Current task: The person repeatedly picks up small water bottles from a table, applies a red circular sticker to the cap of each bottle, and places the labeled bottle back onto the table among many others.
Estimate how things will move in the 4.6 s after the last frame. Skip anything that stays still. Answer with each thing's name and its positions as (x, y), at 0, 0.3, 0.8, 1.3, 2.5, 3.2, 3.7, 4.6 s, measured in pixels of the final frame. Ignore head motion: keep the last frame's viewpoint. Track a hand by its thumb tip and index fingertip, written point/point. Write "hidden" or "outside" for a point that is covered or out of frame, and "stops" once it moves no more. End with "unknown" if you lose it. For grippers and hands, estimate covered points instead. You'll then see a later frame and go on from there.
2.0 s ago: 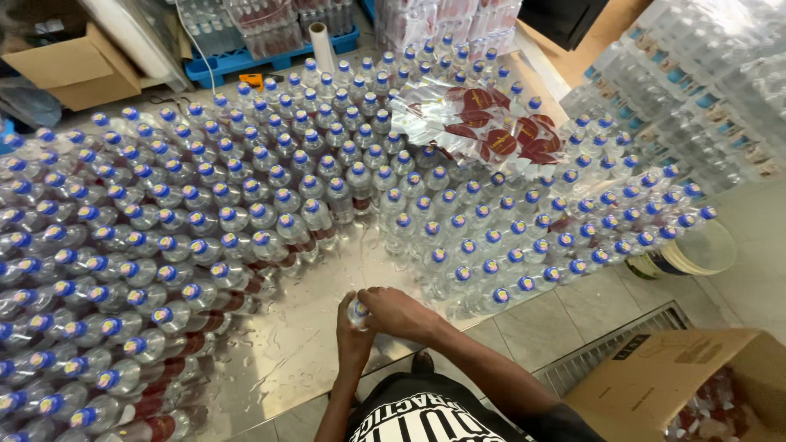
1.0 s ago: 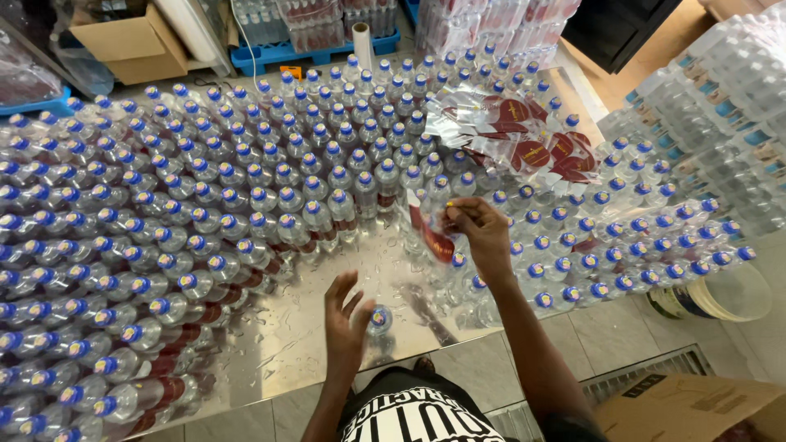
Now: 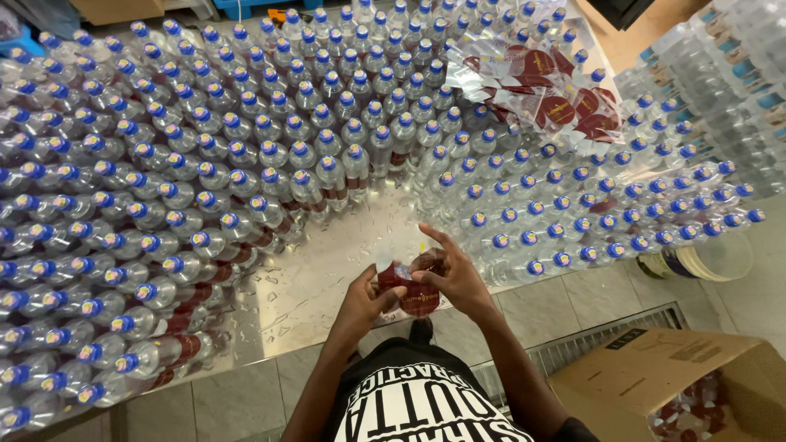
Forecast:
clear water bottle with blue cap: hidden hidden hidden hidden (398, 277) (398, 276) (314, 299) (174, 336)
maroon and clear label sleeve: (398, 277) (380, 276) (387, 281) (394, 280) (397, 279) hidden hidden hidden
maroon and clear label sleeve: (421, 298) (421, 298) (421, 298) (421, 298) (421, 298) (421, 298) (421, 298) (411, 272)
left hand: (410, 289)/(402, 265) (395, 277)/(376, 264) (397, 278)/(391, 264) (416, 296)/(394, 273) (376, 298)/(384, 269) (409, 284)/(396, 258) (323, 304)/(308, 284) (322, 314)/(306, 307)
right hand: (411, 280)/(422, 224) (411, 271)/(426, 244) (407, 297)/(416, 253) (406, 286)/(413, 265) (396, 303)/(400, 259) (378, 283)/(385, 276) (322, 318)/(317, 284) (416, 288)/(437, 269)

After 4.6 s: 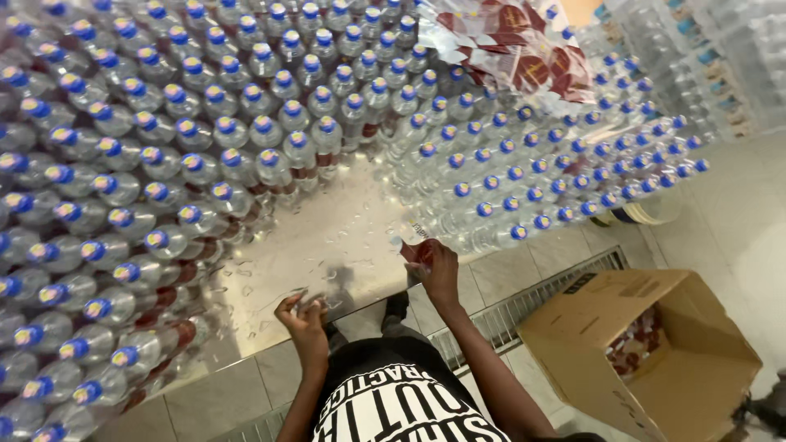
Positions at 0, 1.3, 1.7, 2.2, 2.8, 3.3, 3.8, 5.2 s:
clear water bottle with blue cap: (478, 217) (481, 221) (423, 239) (382, 240) (382, 240) (382, 240) (386, 242) (360, 243)
maroon and clear label sleeve: (414, 252) (396, 247) (350, 254) (325, 263) (380, 254) (402, 261) (389, 243) hidden
left hand: (316, 302)/(297, 297) (394, 255)/(389, 248) (348, 261)/(332, 250) (344, 259)/(322, 250) (333, 268)/(354, 246) (376, 239)/(375, 230) (368, 267)/(369, 240) (368, 249)/(354, 225)
right hand: (407, 263)/(426, 242) (448, 229)/(473, 226) (397, 251)/(425, 240) (391, 265)/(391, 257) (401, 260)/(399, 249) (412, 249)/(404, 236) (389, 267)/(393, 224) (351, 266)/(356, 238)

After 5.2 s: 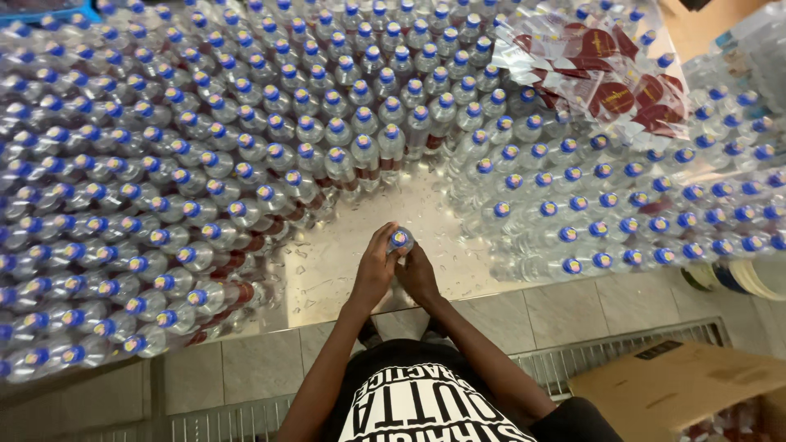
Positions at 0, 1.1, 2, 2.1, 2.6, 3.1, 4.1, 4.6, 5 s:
clear water bottle with blue cap: (400, 242) (232, 267) stops
maroon and clear label sleeve: hidden hidden hidden hidden (614, 95) (475, 248) (442, 267) (450, 266) (459, 254)
left hand: (405, 247)/(397, 223) (255, 312)/(242, 312) (410, 260)/(398, 240) (407, 264)/(396, 245) (402, 253)/(400, 237) (474, 262)/(465, 209) (403, 249)/(420, 240) (424, 238)/(427, 230) (428, 240)/(428, 233)
right hand: (389, 263)/(399, 238) (443, 250)/(460, 235) (584, 128)/(590, 106) (582, 106)/(597, 79) (602, 99)/(609, 85) (490, 226)/(485, 203) (465, 272)/(468, 257) (471, 263)/(468, 248) (475, 254)/(473, 233)

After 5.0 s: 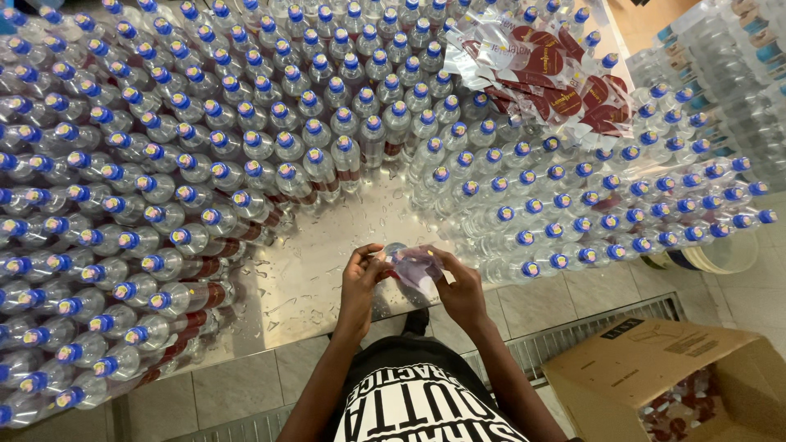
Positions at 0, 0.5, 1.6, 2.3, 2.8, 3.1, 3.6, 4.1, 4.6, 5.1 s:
maroon and clear label sleeve: (414, 268) (407, 273) (398, 260) hidden hidden hidden hidden hidden hidden hidden
left hand: (382, 256)/(383, 247) (387, 246)/(390, 240) (377, 277)/(379, 245) (410, 262)/(402, 237) (407, 265)/(399, 238) (407, 271)/(390, 238) (408, 274)/(389, 241) (404, 267)/(392, 240) (402, 266)/(393, 240) (387, 271)/(378, 247)
right hand: (430, 266)/(426, 246) (426, 267)/(415, 255) (384, 271)/(403, 237) (388, 272)/(398, 245) (390, 272)/(396, 251) (385, 271)/(395, 249) (379, 272)/(388, 254) (380, 269)/(391, 250) (381, 269)/(395, 247) (384, 273)/(392, 264)

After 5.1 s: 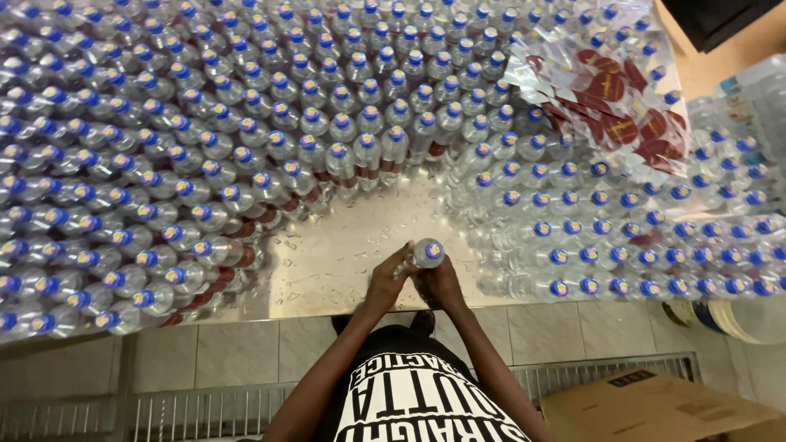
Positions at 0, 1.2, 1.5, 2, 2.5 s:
maroon and clear label sleeve: hidden hidden hidden (611, 101) (396, 256)
left hand: (417, 266)/(413, 241) (246, 289)/(254, 281) (344, 269)/(353, 263) (408, 274)/(418, 268) (396, 251)/(395, 235)
right hand: (412, 268)/(421, 261) (461, 266)/(461, 253) (586, 136)/(593, 114) (603, 105)/(604, 99) (469, 251)/(470, 236)

